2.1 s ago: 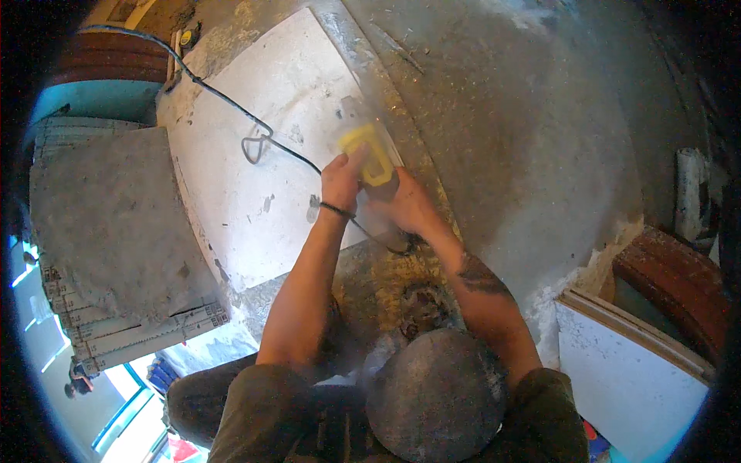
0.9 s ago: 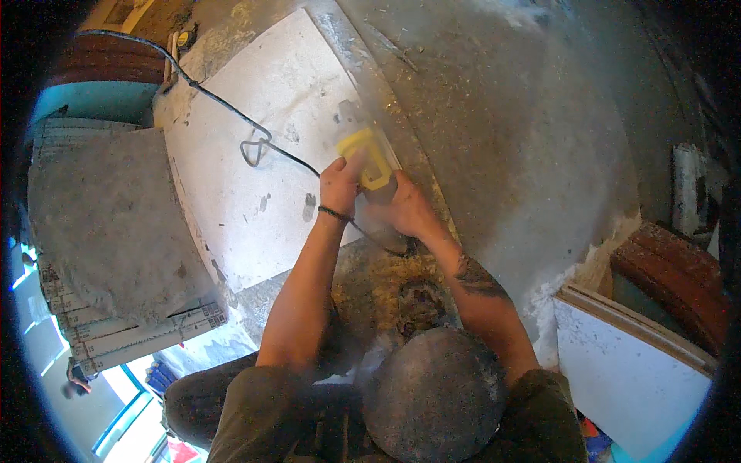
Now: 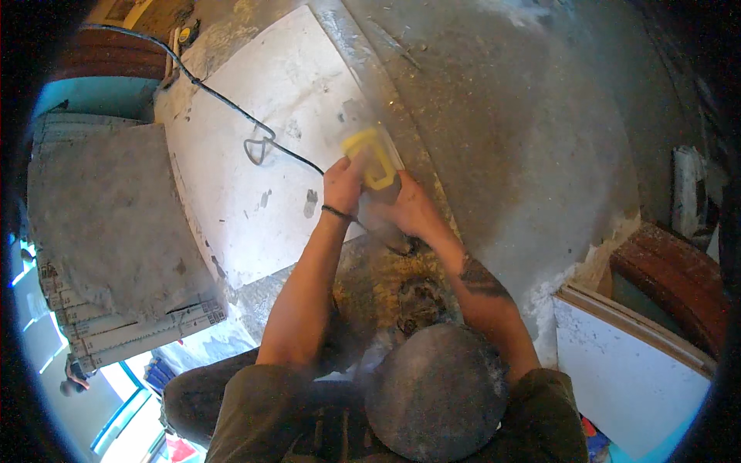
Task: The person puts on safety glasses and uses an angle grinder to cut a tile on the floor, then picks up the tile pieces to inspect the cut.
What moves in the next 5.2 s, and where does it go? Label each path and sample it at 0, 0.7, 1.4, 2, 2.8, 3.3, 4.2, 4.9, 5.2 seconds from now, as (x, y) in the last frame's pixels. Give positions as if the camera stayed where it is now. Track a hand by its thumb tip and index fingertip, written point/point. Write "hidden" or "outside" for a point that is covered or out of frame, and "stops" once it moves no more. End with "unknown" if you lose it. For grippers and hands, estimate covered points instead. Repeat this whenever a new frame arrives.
yellow angle grinder: (370, 159) (370, 157) (370, 163) (368, 163) (373, 160) (381, 166) stops
left hand: (366, 149)/(369, 162) (365, 149)/(370, 161) (367, 155)/(372, 165) (365, 153)/(371, 164) (370, 156)/(374, 158) (375, 161)/(376, 176) (373, 165)/(376, 172) (374, 163)/(375, 179) (375, 166)/(376, 182)
right hand: (372, 204)/(387, 171) (371, 207)/(387, 175) (373, 211)/(390, 173) (374, 214)/(391, 173) (378, 215)/(394, 178) (379, 220)/(397, 181) (379, 223)/(394, 182) stops

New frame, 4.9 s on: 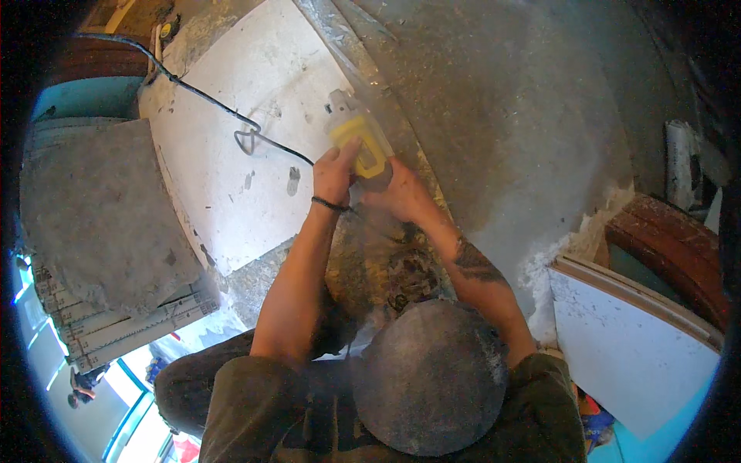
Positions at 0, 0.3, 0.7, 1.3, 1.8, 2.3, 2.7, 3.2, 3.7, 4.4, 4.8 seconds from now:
yellow angle grinder: (359, 144) (361, 147) (361, 146) (366, 148) (365, 151) (363, 152) (369, 154) stops
left hand: (354, 138)/(357, 155) (355, 141)/(358, 157) (358, 142)/(361, 152) (360, 143)/(364, 154) (360, 148)/(364, 162) (358, 147)/(364, 156) (361, 148)/(367, 160) (359, 150)/(362, 164) stops
right hand: (363, 200)/(379, 159) (365, 201)/(382, 158) (366, 200)/(382, 158) (367, 204)/(385, 160) (370, 207)/(385, 166) (370, 205)/(384, 167) (370, 208)/(385, 167) (367, 208)/(383, 166) (371, 211)/(385, 170) stops

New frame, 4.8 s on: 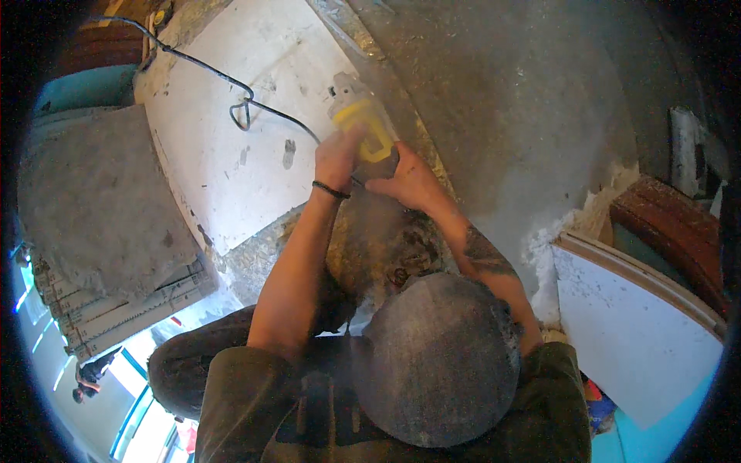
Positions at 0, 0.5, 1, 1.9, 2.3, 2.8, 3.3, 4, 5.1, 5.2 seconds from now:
left hand: (354, 124)/(362, 138) (356, 130)/(361, 139) (364, 128)/(362, 133) (364, 126)/(365, 138) (361, 126)/(363, 135) (365, 125)/(371, 137) (359, 123)/(365, 135) (365, 130)/(368, 145) (365, 136)/(367, 154) (363, 136)/(367, 153)
right hand: (371, 184)/(385, 144) (373, 188)/(387, 150) (371, 182)/(382, 145) (375, 189)/(389, 149) (372, 188)/(386, 148) (374, 189)/(392, 147) (373, 187)/(387, 144) (378, 192)/(388, 152) (377, 198)/(392, 157) (377, 197)/(392, 157)

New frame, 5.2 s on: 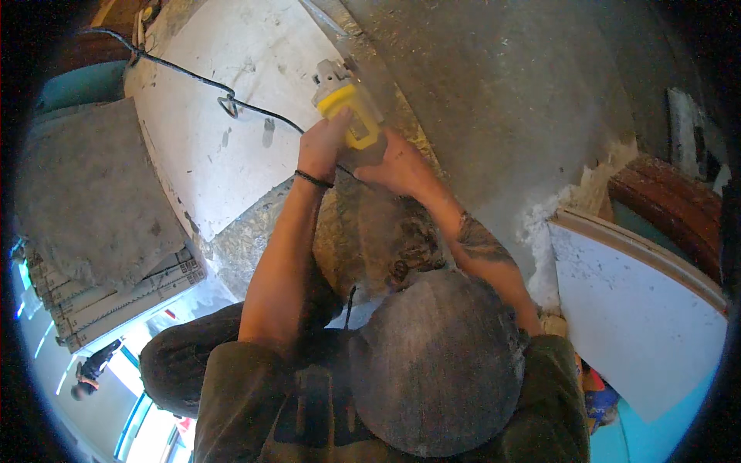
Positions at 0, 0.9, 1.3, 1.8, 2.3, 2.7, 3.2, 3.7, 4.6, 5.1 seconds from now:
yellow angle grinder: (350, 113) (354, 116) (352, 113) (356, 117) (360, 118) (359, 121) (361, 121) (363, 125) (356, 125) (364, 131)
left hand: (347, 109)/(352, 128) (351, 114)/(354, 123) (349, 112)/(353, 121) (356, 118)/(358, 126) (356, 117)/(357, 127) (354, 117)/(361, 131) (356, 119)/(359, 129) (360, 124)/(363, 131) (355, 125)/(356, 133) (363, 138)/(362, 136)
right hand: (361, 171)/(378, 131) (366, 175)/(383, 133) (366, 173)/(381, 133) (366, 177)/(385, 137) (367, 176)/(387, 137) (374, 180)/(385, 141) (374, 179)/(387, 138) (374, 185)/(388, 143) (372, 182)/(384, 136) (378, 191)/(390, 148)

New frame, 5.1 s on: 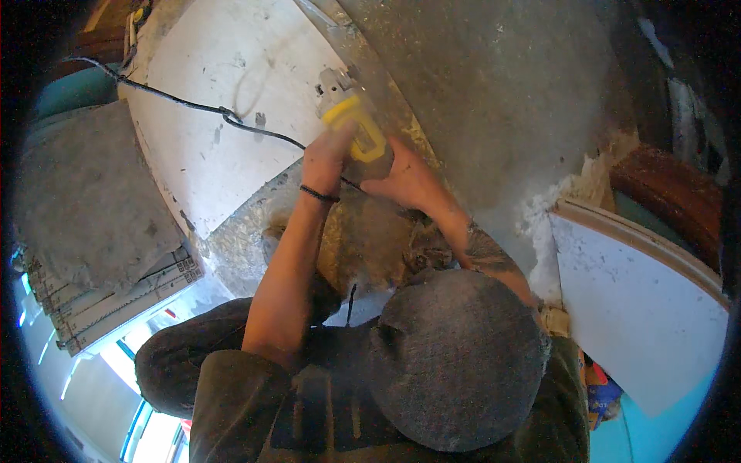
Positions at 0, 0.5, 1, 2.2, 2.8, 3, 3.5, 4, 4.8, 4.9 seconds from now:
yellow angle grinder: (353, 125) (354, 119) (352, 128) (360, 135) (364, 137) (345, 129) (325, 39) hidden hidden hidden
left hand: (351, 131)/(352, 130) (347, 121)/(353, 125) (350, 128)/(351, 133) (353, 134)/(360, 137) (357, 135)/(363, 140) (339, 136)/(347, 134) (275, 48)/(307, 37) (141, 138)/(150, 104) (198, 274)/(200, 262) (212, 286)/(214, 275)
right hand: (368, 185)/(380, 141) (363, 180)/(380, 139) (368, 186)/(377, 141) (371, 191)/(381, 146) (375, 194)/(387, 151) (361, 192)/(375, 149) (310, 134)/(337, 73) unknown

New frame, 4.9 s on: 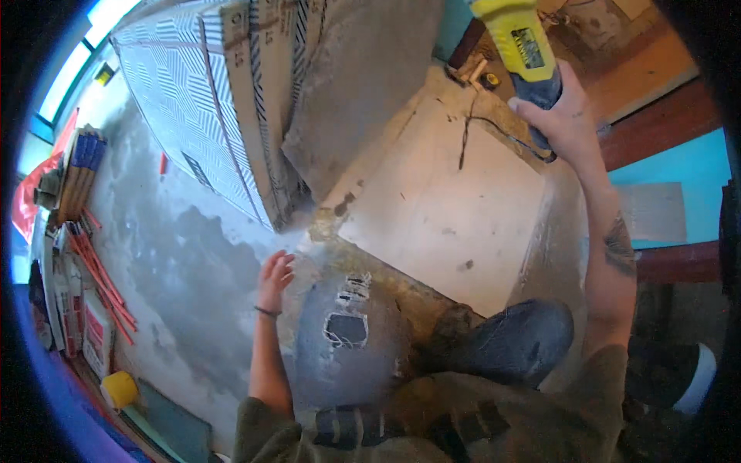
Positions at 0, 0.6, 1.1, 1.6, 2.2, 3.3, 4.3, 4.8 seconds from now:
yellow angle grinder: (523, 49) (501, 113) (476, 91) (450, 85) (457, 89) stops
left hand: (288, 257)/(293, 250) (393, 201)/(382, 180) (398, 202)/(396, 178) (397, 203)/(394, 187) (393, 205)/(390, 183) (450, 31)/(454, 24) unknown
right hand: (521, 102)/(543, 68) (506, 158)/(519, 137) (479, 107)/(489, 107) (457, 110)/(466, 96) (489, 107)/(494, 100) (608, 152)/(601, 127) (482, 324)/(491, 321) (482, 331)/(486, 328)

